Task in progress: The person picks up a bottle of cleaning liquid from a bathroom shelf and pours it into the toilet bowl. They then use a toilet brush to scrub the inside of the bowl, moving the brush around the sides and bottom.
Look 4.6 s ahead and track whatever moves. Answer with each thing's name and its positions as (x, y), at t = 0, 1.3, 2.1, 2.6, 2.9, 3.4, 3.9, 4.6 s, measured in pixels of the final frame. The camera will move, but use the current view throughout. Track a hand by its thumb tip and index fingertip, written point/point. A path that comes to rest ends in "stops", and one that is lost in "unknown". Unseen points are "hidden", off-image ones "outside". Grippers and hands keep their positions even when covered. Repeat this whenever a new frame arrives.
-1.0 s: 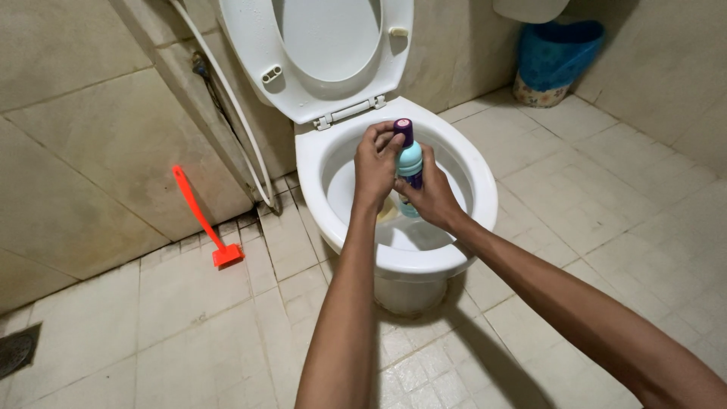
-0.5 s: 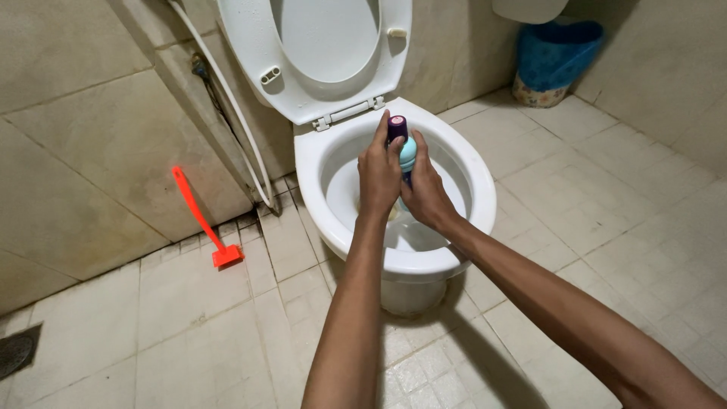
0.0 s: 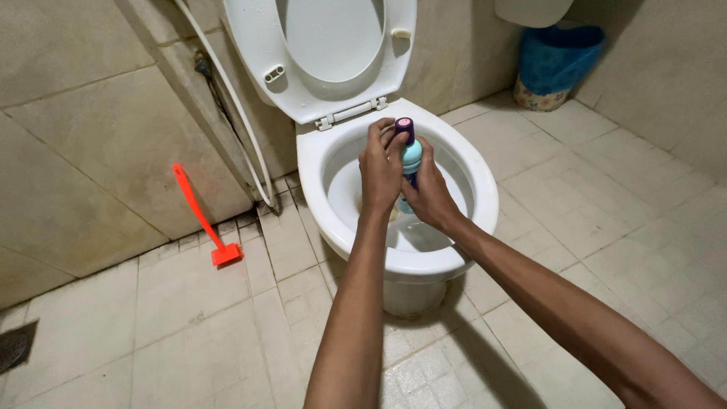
left hand: (401, 136)/(394, 121) (407, 137)/(394, 132) (410, 139)/(396, 135) (410, 141)/(396, 135) (403, 144)/(399, 132) (403, 145)/(398, 131) (403, 147)/(400, 136) (391, 164)/(381, 132)

